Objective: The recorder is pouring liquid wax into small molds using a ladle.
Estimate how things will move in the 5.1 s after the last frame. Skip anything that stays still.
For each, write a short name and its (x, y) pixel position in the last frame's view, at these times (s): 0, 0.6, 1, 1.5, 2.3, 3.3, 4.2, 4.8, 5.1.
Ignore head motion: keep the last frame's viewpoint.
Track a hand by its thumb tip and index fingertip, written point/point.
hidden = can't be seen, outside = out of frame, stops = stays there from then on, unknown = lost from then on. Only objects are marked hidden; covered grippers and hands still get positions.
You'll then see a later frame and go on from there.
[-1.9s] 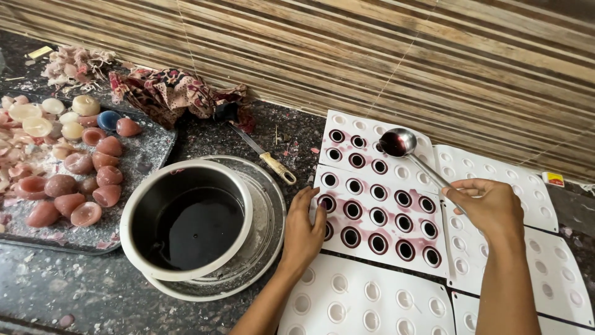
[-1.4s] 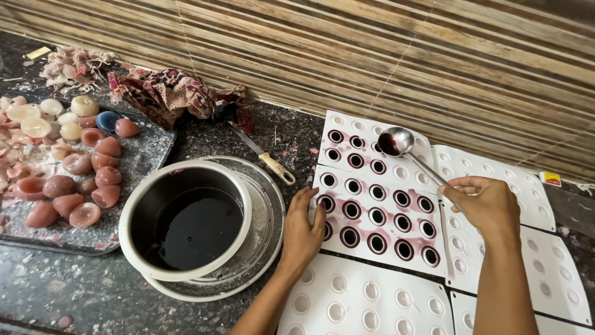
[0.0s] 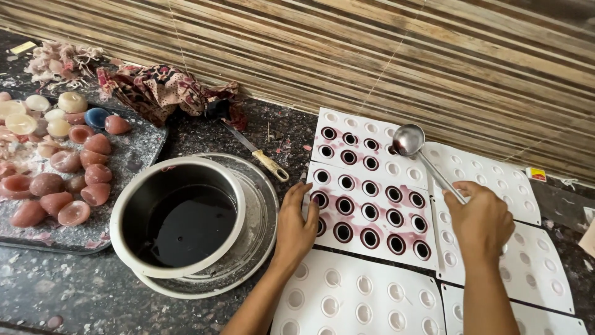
steel ladle: (423, 158) (402, 142) (209, 205) (191, 222) (278, 164) (429, 166) (428, 166) (432, 181) (430, 180)
left hand: (312, 202)/(308, 185) (313, 202)/(309, 186) (312, 211)/(311, 205) (314, 225)/(311, 213) (317, 209)/(313, 195) (315, 202)/(312, 187) stops
right hand: (445, 196)/(456, 188) (427, 189)/(438, 184) (273, 222)/(279, 201) (234, 230)/(238, 214) (340, 206)/(339, 197) (451, 202)/(460, 201) (452, 201)/(461, 201) (456, 223)/(466, 223) (452, 222)/(465, 219)

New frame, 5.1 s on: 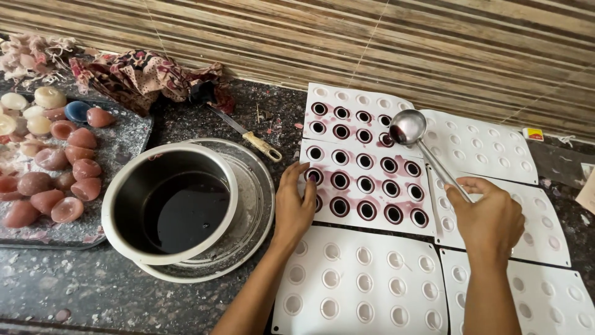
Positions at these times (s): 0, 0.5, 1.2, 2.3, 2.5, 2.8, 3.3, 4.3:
steel ladle: (424, 149) (414, 153) (193, 204) (287, 143) (377, 133) (422, 149) (421, 153) (419, 153)
left hand: (309, 181)/(306, 166) (310, 180)/(307, 165) (309, 199)/(304, 185) (303, 188)/(300, 173) (303, 184)/(299, 169) stops
right hand: (448, 190)/(460, 186) (443, 195)/(451, 189) (251, 214)/(253, 196) (357, 189)/(354, 177) (427, 182)/(431, 173) (453, 189)/(461, 185) (447, 192)/(456, 195) (444, 192)/(456, 188)

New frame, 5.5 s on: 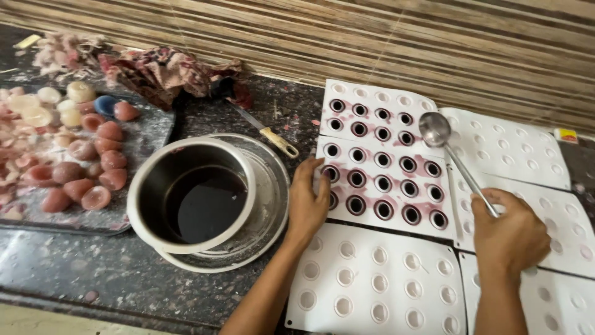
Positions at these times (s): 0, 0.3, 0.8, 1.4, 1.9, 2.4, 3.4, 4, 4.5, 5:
steel ladle: (450, 152) (358, 126) (196, 209) (192, 224) (261, 153) (376, 107) (363, 105) (364, 103) (361, 101) (358, 99)
left hand: (325, 177)/(321, 161) (323, 187)/(318, 171) (334, 214)/(330, 199) (333, 206)/(321, 184) (322, 192)/(319, 179) (315, 189)/(313, 173) (309, 186)/(306, 171) stops
right hand: (480, 203)/(492, 200) (402, 180)/(415, 169) (245, 221)/(249, 199) (247, 223)/(255, 213) (330, 184)/(328, 177) (408, 140)/(411, 136) (390, 128)/(397, 128) (391, 124)/(398, 124) (388, 122)/(396, 115) (382, 125)/(391, 114)

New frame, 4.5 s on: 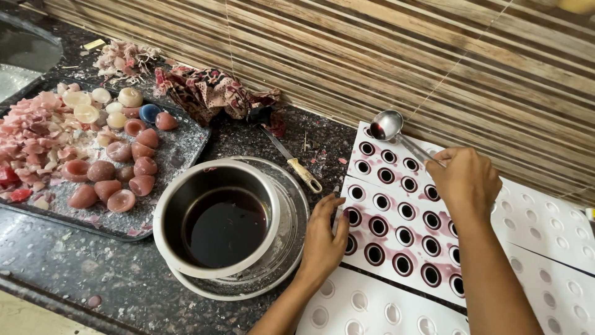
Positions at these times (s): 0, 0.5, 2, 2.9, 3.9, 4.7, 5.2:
steel ladle: (403, 140) (400, 139) (257, 213) (248, 223) (371, 158) (445, 154) (440, 153)
left hand: (343, 216)/(341, 201) (346, 215)/(344, 200) (360, 239)/(353, 217) (365, 223)/(365, 199) (357, 219)/(360, 203) (362, 210)/(357, 191) (352, 123)/(344, 129)
right hand: (428, 166)/(437, 160) (422, 168)/(432, 158) (295, 230)/(302, 217) (298, 239)/(303, 227) (432, 211)/(428, 203) (477, 193)/(478, 191) (473, 193)/(474, 192)

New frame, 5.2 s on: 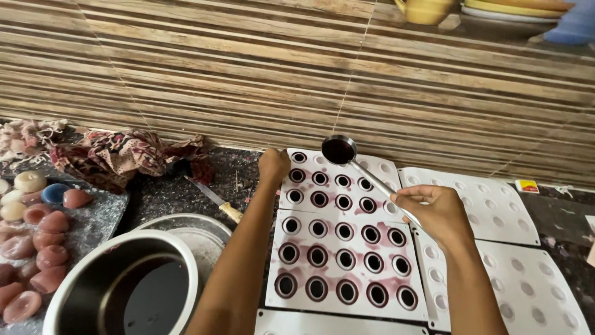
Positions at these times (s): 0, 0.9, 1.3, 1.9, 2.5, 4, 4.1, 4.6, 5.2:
steel ladle: (358, 167) (351, 166) (351, 165) (348, 163) (365, 171) (263, 184) (205, 224) (110, 316) outside
left hand: (285, 150)/(280, 157) (286, 153)/(283, 157) (287, 153)/(284, 154) (286, 153)/(284, 154) (286, 151)/(282, 149) (267, 269)/(263, 248) (270, 271)/(262, 250) (269, 289)/(262, 266) (272, 291)/(260, 264)
right hand: (394, 199)/(397, 196) (382, 190)/(389, 190) (380, 186)/(386, 187) (373, 184)/(381, 180) (394, 200)/(401, 201) (316, 218)/(331, 202) (269, 253)/(286, 232) (155, 330)/(166, 302) (157, 329)/(170, 313)

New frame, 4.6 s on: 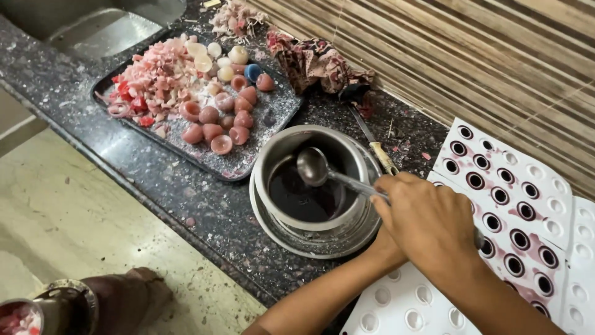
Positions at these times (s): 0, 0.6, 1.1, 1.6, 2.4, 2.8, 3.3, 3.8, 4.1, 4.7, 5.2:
steel ladle: (337, 177) (313, 186) (347, 180) (550, 168) (581, 191) (583, 188) (590, 184) (587, 182) outside outside outside
left hand: (436, 230)/(433, 208) (436, 233)/(433, 205) (437, 231)/(442, 215) (442, 217)/(444, 200) (441, 215)/(441, 198) (442, 216)/(442, 200) (444, 215)/(445, 201) (446, 216)/(447, 203) (449, 215)/(451, 201) unknown
right hand: (374, 204)/(380, 189) (360, 206)/(366, 200) (414, 221)/(413, 216) outside outside outside outside outside outside outside outside

